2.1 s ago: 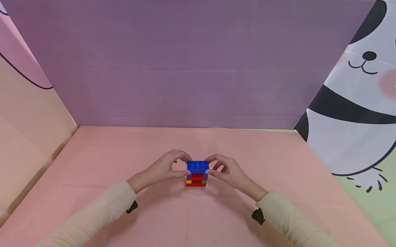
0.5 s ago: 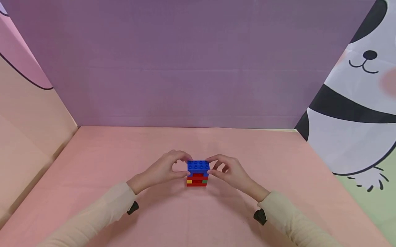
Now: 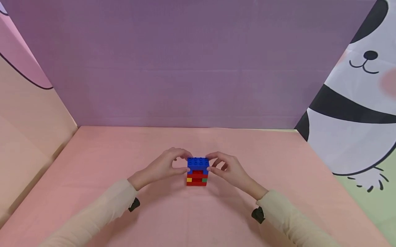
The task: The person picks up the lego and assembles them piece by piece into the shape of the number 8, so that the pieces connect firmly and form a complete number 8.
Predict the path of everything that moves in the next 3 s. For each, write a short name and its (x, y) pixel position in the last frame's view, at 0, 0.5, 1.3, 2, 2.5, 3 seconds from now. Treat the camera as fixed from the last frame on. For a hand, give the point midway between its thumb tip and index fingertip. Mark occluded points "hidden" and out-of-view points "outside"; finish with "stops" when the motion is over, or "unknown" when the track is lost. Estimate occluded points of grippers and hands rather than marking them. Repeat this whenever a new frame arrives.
long blue lego brick: (198, 163) (198, 161) (198, 158) (197, 154) stops
red multicolored lego assembly: (197, 177) (197, 176) (197, 174) (197, 171) stops

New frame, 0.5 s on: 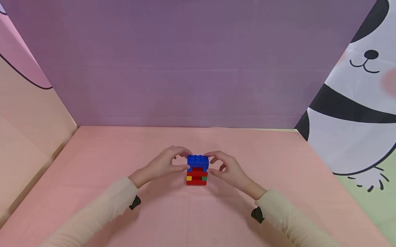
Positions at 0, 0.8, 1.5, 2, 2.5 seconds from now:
long blue lego brick: (198, 161) (198, 158) (197, 154) stops

